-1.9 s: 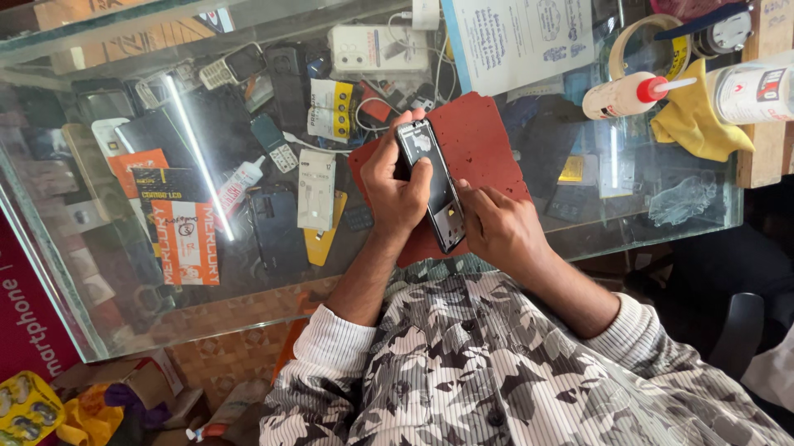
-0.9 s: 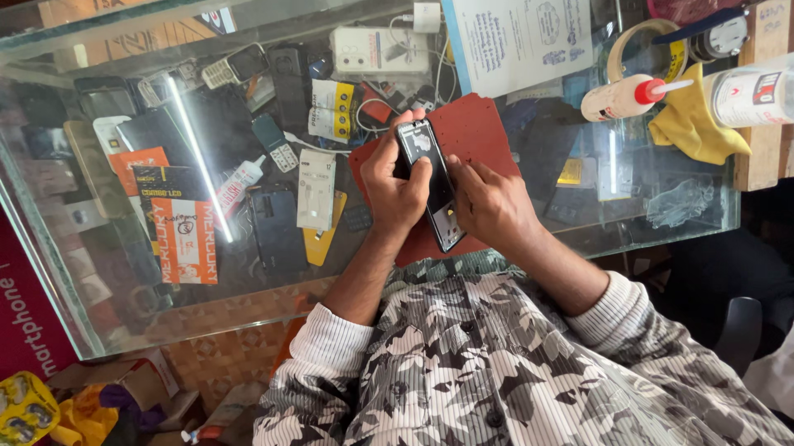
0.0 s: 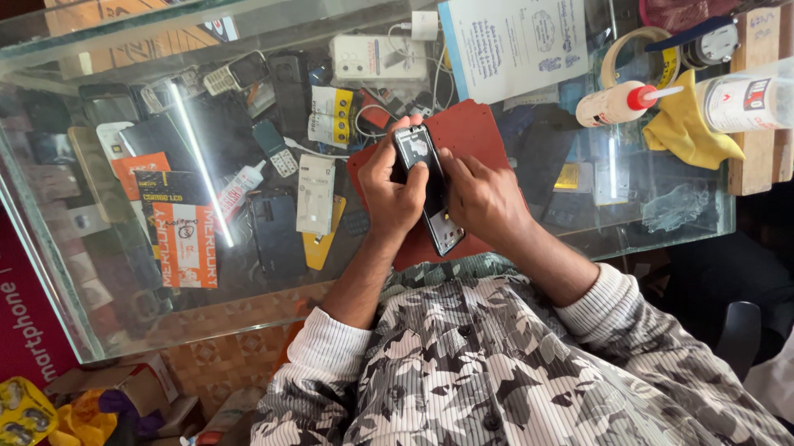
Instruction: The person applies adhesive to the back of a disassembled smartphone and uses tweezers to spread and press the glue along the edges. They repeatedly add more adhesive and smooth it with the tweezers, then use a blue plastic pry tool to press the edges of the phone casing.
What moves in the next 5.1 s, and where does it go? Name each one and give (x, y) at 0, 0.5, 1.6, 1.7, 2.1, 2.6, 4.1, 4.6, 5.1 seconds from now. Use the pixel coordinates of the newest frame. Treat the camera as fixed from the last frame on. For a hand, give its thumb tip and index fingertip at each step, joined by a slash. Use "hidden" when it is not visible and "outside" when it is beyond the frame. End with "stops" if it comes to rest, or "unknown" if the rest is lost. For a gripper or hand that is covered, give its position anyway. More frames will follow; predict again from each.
right hand: (456, 186)/(447, 157) (455, 181)/(443, 150) (462, 200)/(452, 176) (461, 195)/(451, 172) (471, 226)/(462, 202) (479, 243)/(468, 220) (480, 249)/(469, 220) (459, 195)/(451, 170) (443, 154)/(433, 133)

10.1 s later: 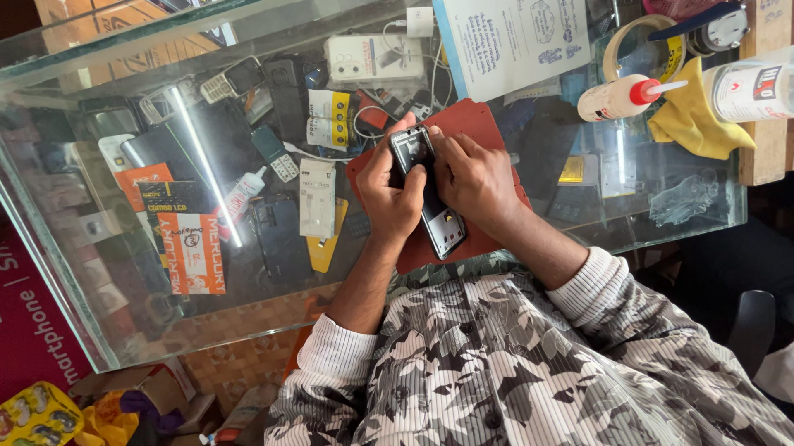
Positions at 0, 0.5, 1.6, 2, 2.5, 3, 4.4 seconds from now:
right hand: (441, 154)/(433, 129) (440, 155)/(432, 131) (441, 156)/(433, 127) (441, 155)/(433, 128) (439, 154)/(433, 128) (446, 155)/(436, 136) (470, 214)/(460, 195)

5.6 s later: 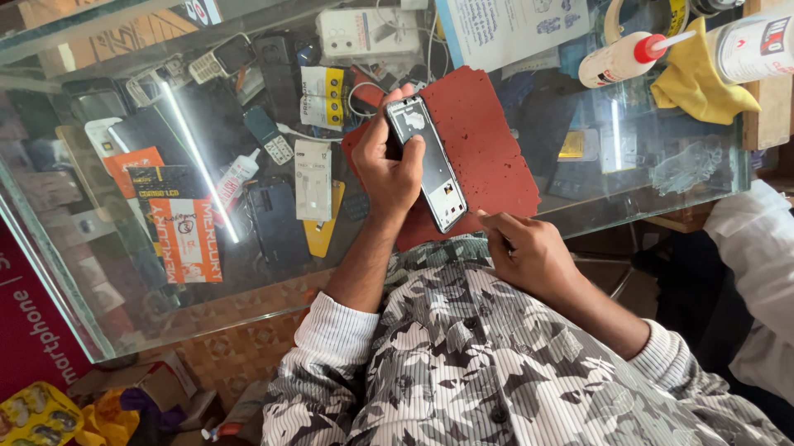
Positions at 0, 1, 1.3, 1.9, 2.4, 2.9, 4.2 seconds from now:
left hand: (411, 137)/(396, 89) (404, 138)/(378, 92) (404, 134)/(382, 88) (410, 126)/(393, 80) stops
right hand: (493, 233)/(483, 216) (487, 213)/(478, 199) (487, 212)/(475, 191) (479, 198)/(469, 173) (442, 114)/(431, 97) (437, 110)/(428, 94) (445, 118)/(439, 112)

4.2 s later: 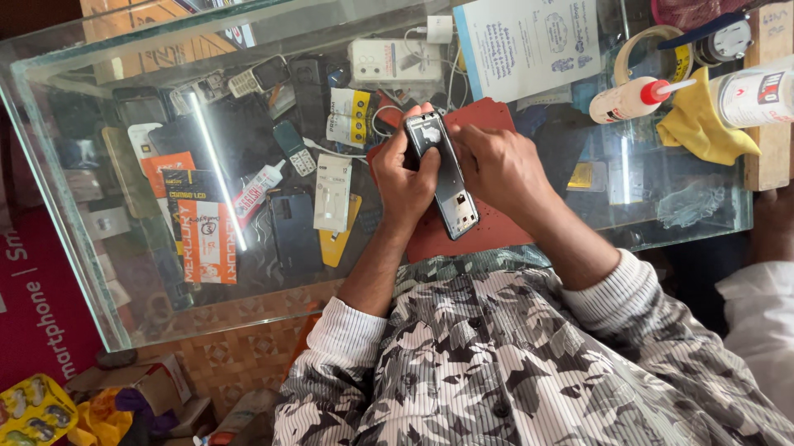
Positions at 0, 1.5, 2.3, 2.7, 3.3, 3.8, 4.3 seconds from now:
white glue bottle with red cap: (628, 100) (616, 101) (498, 159) (505, 163) (506, 174) (516, 191) (514, 190)
right hand: (460, 143)/(456, 136) (592, 116)/(638, 92) (488, 169)/(505, 137) (494, 175)/(510, 143) (496, 187)/(513, 153) (504, 202)/(520, 169) (502, 201)/(519, 168)

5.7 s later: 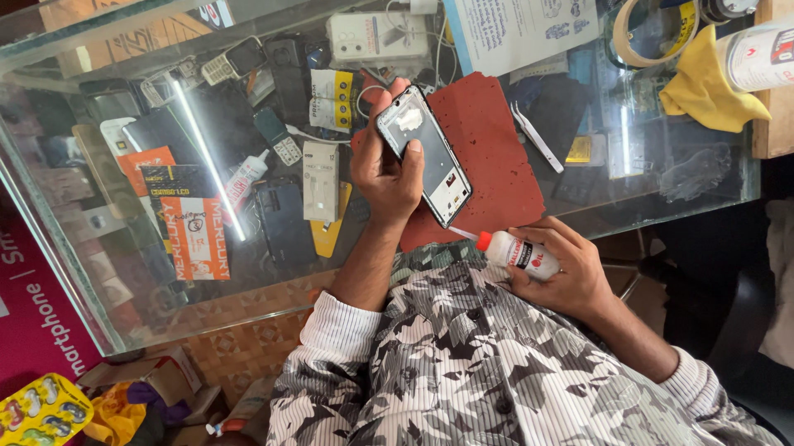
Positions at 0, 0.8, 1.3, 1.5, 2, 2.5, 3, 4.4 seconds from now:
disassembled smartphone frame: (423, 156) (423, 156) (423, 156) (422, 155) (410, 147) (416, 183) (424, 185) (431, 190)
white glue bottle with red cap: (520, 254) (530, 233) (526, 215) (527, 214) (604, 120) (607, 66) stops
metal tweezers: (537, 140) (537, 140) (537, 140) (537, 140) (537, 140) (537, 140) (521, 152) (497, 197)
left hand: (413, 141)/(384, 92) (412, 141)/(382, 94) (412, 136)/(381, 89) (411, 135)/(380, 90) (393, 148)/(362, 128) (433, 191)/(379, 171) (459, 214)/(382, 166) (463, 213)/(409, 187)
right hand: (514, 266)/(517, 229) (521, 247)/(530, 211) (517, 227)/(530, 193) (520, 227)/(531, 192) (588, 136)/(634, 95) (584, 109)/(619, 98) (519, 159)/(509, 130) (495, 203)/(487, 184)

